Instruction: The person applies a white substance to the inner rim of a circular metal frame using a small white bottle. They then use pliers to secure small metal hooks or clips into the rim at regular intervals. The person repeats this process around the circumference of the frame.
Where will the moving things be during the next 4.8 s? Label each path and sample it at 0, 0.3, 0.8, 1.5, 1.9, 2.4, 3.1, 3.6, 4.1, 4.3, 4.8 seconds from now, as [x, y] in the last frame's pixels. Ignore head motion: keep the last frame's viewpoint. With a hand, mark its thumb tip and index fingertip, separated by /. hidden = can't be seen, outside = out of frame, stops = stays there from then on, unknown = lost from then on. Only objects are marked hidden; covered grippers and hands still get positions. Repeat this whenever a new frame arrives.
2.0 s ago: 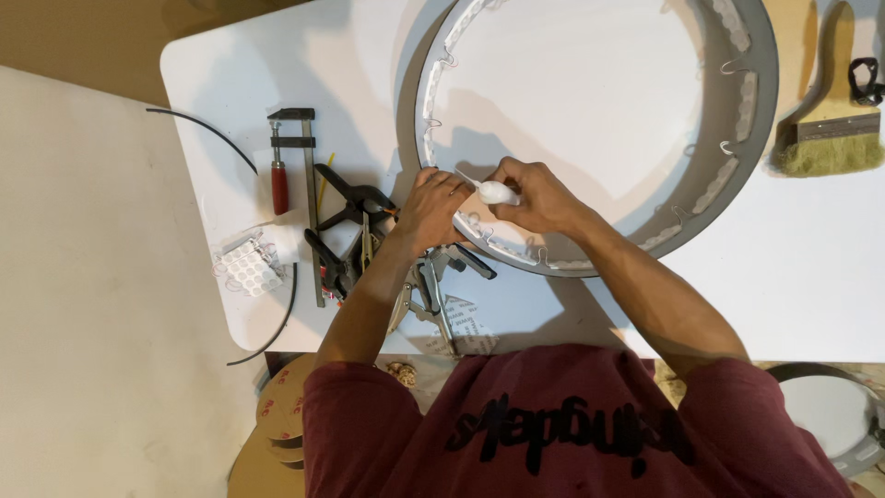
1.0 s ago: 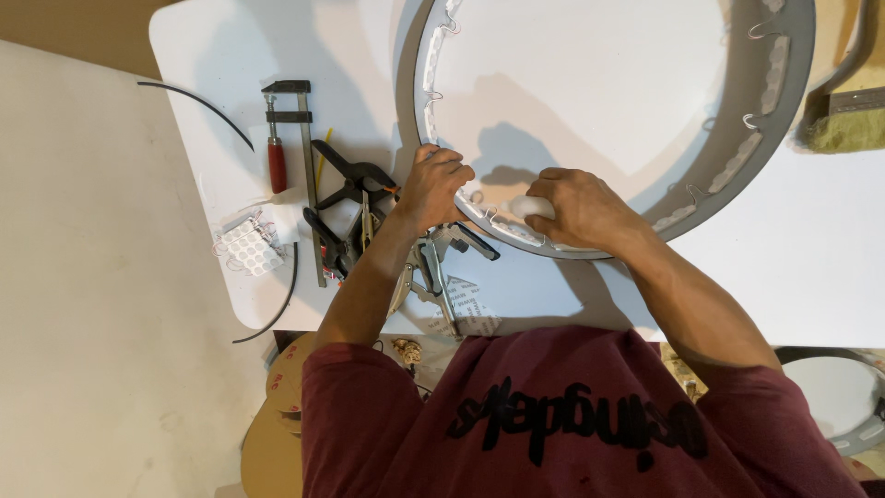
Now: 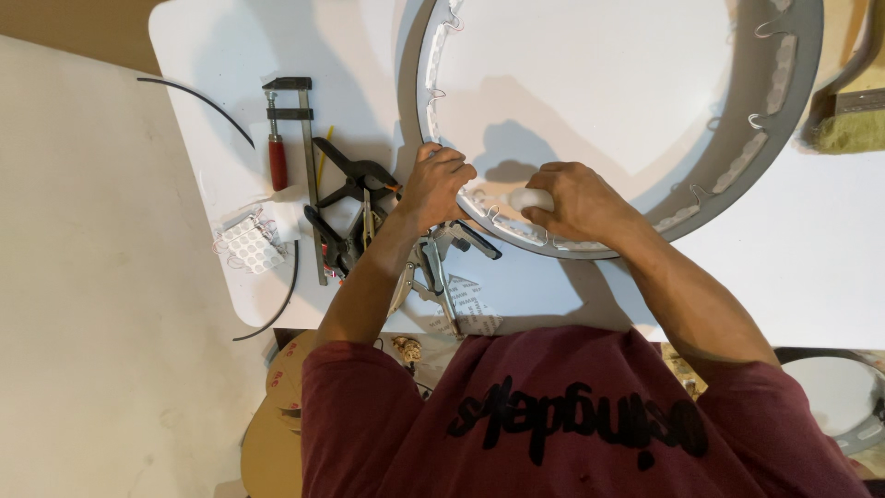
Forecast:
small white glue bottle: [531, 201] [542, 207] [554, 214] [512, 148] [477, 137] stops
left hand: [478, 208]/[472, 181] [477, 208]/[473, 181] [475, 208]/[473, 183] [470, 208]/[469, 198] [473, 206]/[467, 198] [467, 195]/[473, 192] stops
right hand: [530, 212]/[532, 199] [542, 221]/[540, 209] [555, 229]/[551, 216] [510, 171]/[517, 144] [508, 184]/[522, 155] [488, 237]/[472, 212] [489, 240]/[471, 219] [488, 240]/[466, 216] [488, 237]/[468, 217] [485, 236]/[468, 220] [483, 238]/[461, 209]

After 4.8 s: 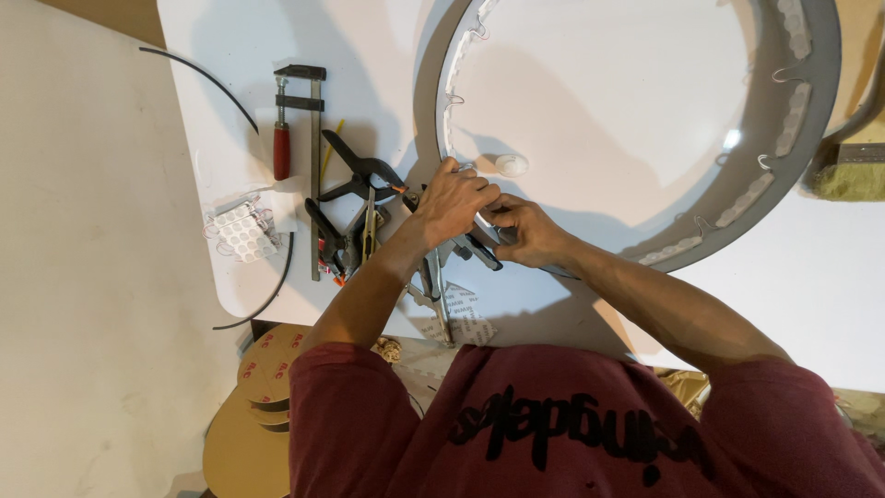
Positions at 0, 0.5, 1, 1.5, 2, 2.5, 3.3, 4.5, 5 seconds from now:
small white glue bottle: [513, 165] [513, 165] [513, 165] [513, 165] [513, 165] [513, 165] [582, 205] [548, 231] [552, 230]
left hand: [474, 209]/[486, 198] [472, 213]/[485, 198] [471, 211]/[484, 198] [474, 204]/[485, 196] [466, 158]/[466, 162] [496, 237]/[506, 202] [468, 218]/[469, 189] [475, 197]/[464, 187] [479, 193]/[468, 184]
right hand: [492, 252]/[472, 221] [491, 251]/[473, 218] [490, 251]/[479, 231] [486, 245]/[479, 223] [463, 218]/[476, 177] [527, 178]/[542, 153] [574, 221]/[570, 201] [550, 244]/[548, 228] [552, 244]/[553, 231]

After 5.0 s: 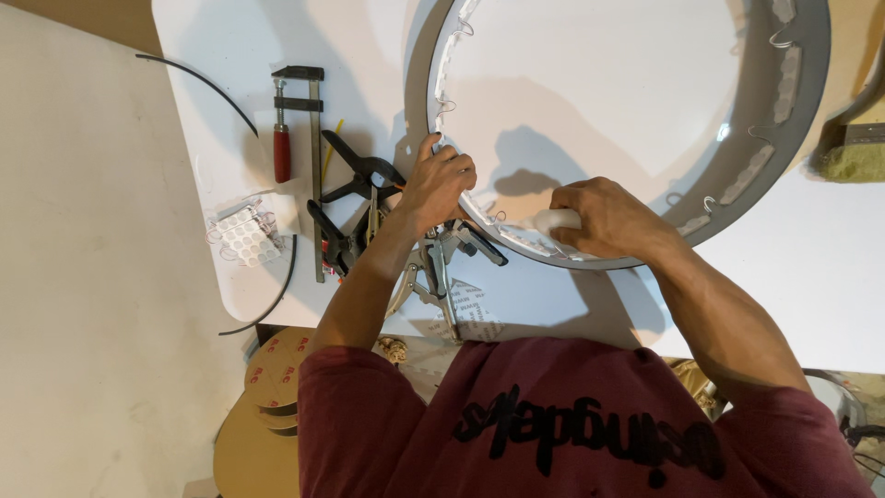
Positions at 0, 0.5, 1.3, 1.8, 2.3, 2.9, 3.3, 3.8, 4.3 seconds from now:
small white glue bottle: [557, 220] [585, 192] [506, 144] stops
left hand: [480, 188]/[469, 179] [479, 211]/[475, 204] [481, 207]/[477, 206] [477, 206]/[477, 204] [476, 207]/[477, 204] [482, 197]/[476, 204] [477, 200]/[477, 204] [475, 204]/[478, 201] [455, 171]/[453, 172]
right hand: [557, 235]/[557, 223] [585, 216]/[578, 187] [500, 215]/[509, 191] [501, 252]/[484, 225] [500, 256]/[479, 227] [501, 252]/[478, 224] [496, 250]/[475, 220] [487, 249]/[477, 222] [459, 199]/[461, 177]

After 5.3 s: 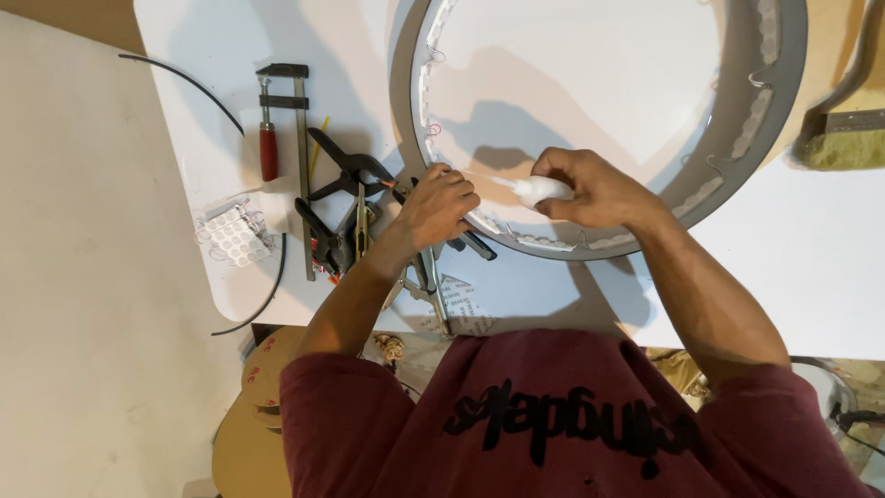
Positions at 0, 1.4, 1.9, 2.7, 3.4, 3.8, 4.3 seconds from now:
small white glue bottle: [545, 191] [567, 225] [574, 228] [503, 164] [485, 142] stops
left hand: [468, 222]/[468, 206] [467, 214]/[467, 206] [469, 211]/[466, 207] [477, 224]/[476, 219] [463, 200]/[458, 191] [470, 198]/[457, 190] [470, 201]/[458, 189]
right hand: [541, 208]/[538, 188] [569, 239]/[567, 225] [574, 243]/[571, 232] [497, 178]/[496, 153] [476, 229]/[466, 197] [486, 229]/[467, 204] [485, 229]/[468, 206]

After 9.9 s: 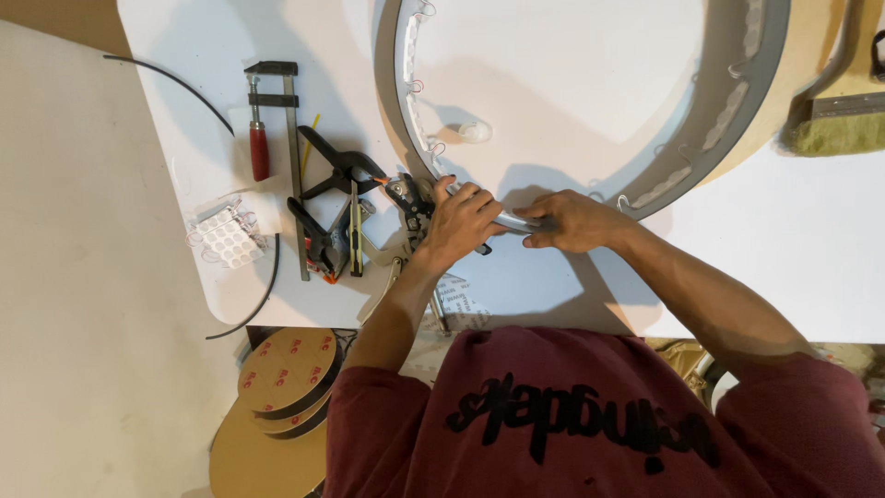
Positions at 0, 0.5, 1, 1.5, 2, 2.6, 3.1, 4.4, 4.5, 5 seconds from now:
small white glue bottle: [476, 131] [476, 131] [452, 108] [548, 181] [531, 198] [525, 203] [531, 208] [533, 216] [533, 217] [555, 174]
left hand: [505, 224]/[494, 211] [453, 194]/[447, 181] [441, 194]/[448, 184] [451, 188]/[449, 187] [454, 190]/[444, 190] [453, 194]/[442, 193] [451, 190]/[443, 191] [450, 190]/[443, 191] [451, 188]/[443, 192] [458, 191]/[441, 191]
right hand: [525, 244]/[516, 217] [467, 205]/[473, 177] [456, 127]/[455, 102] [546, 197]/[540, 179] [524, 212]/[525, 198] [519, 215]/[523, 206] [534, 223]/[532, 214] [538, 235]/[541, 221] [537, 233]/[541, 221] [562, 196]/[556, 176]

